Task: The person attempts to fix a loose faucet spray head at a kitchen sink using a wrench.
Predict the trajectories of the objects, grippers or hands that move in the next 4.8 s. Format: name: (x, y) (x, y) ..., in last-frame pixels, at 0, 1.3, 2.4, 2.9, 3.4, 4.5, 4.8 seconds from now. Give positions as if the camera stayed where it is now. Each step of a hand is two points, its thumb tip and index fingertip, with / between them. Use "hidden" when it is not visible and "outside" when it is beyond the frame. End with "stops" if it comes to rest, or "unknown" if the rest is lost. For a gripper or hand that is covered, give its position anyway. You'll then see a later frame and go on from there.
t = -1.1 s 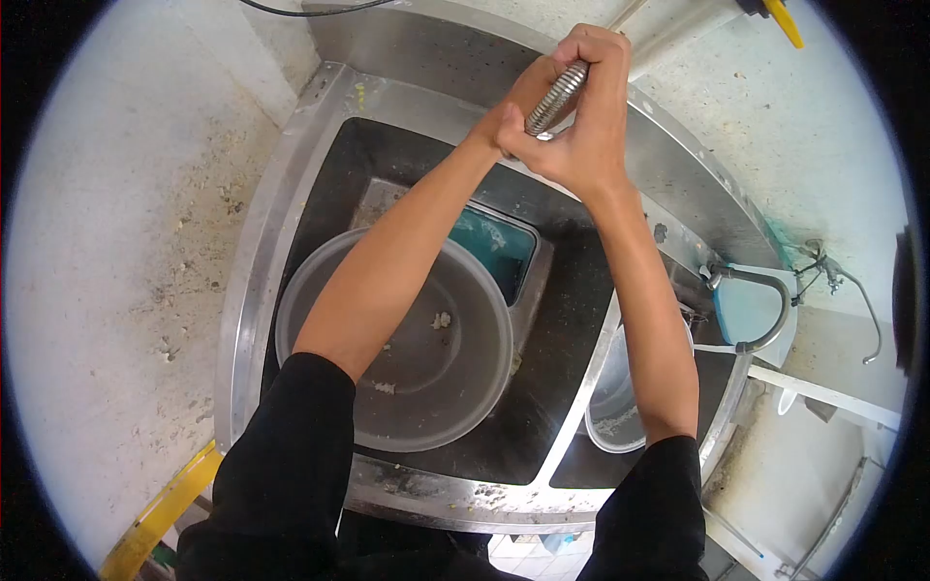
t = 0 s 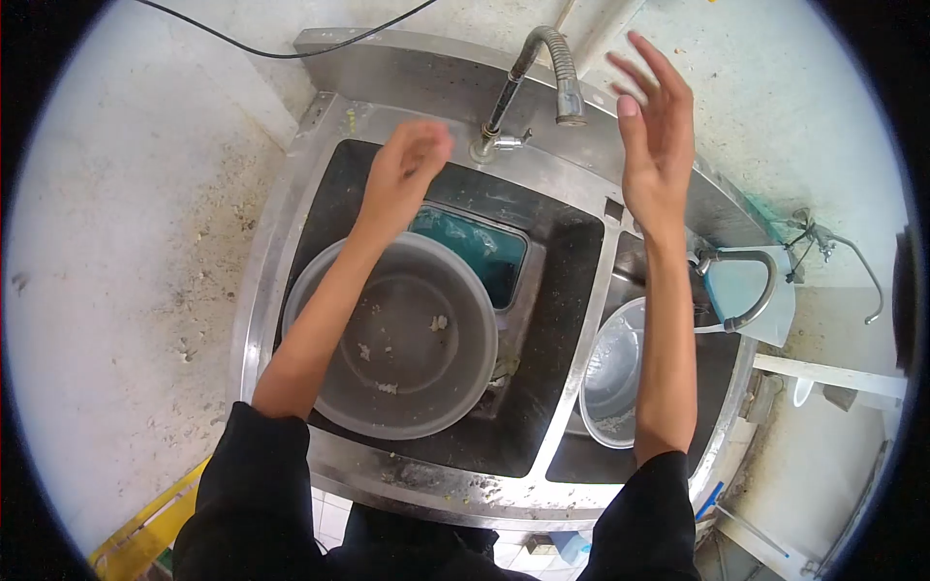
flexible metal faucet spout: (552, 44) (525, 66) (524, 64) (536, 54) (532, 44) (553, 51) (553, 51)
left hand: (447, 151)/(446, 133) (379, 369)/(384, 368) (373, 384)/(378, 381) (382, 398)/(387, 392) (378, 397)/(381, 392) (418, 432)/(416, 415) (435, 450)/(431, 427)
right hand: (618, 102)/(643, 47) (474, 144)/(491, 20) (473, 72)/(511, 36) (512, 44)/(531, 15) (510, 40)/(522, 12) (516, 158)/(514, 146) (523, 175)/(517, 159)

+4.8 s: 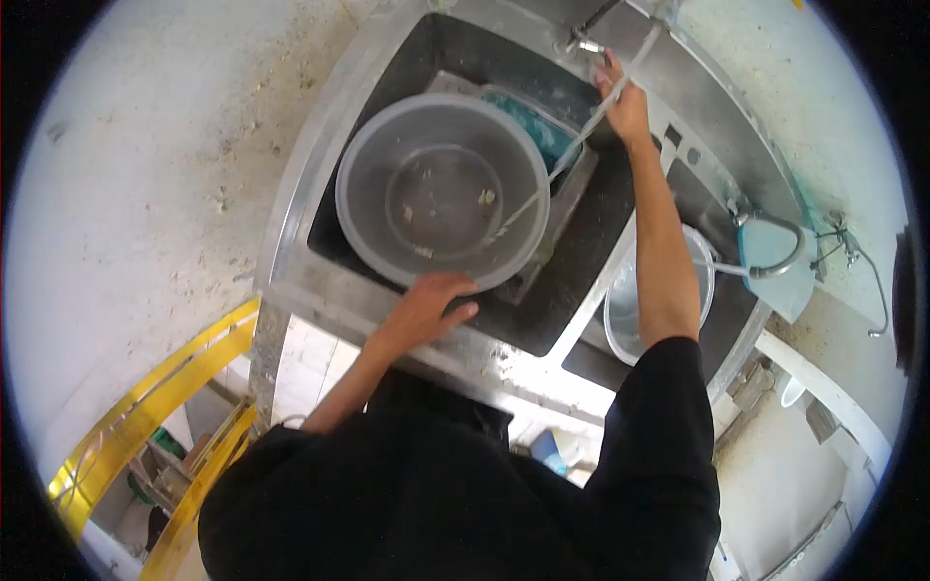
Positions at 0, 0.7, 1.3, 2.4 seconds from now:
large grey plastic basin: (443, 193) (443, 193) (445, 189) (422, 207)
left hand: (472, 308)/(472, 285) (523, 213)/(527, 216) (515, 181)/(518, 207) (402, 170)/(417, 163)
right hand: (601, 79)/(598, 64) (548, 321)/(550, 300) (556, 436)/(560, 421) (600, 132)/(574, 129)

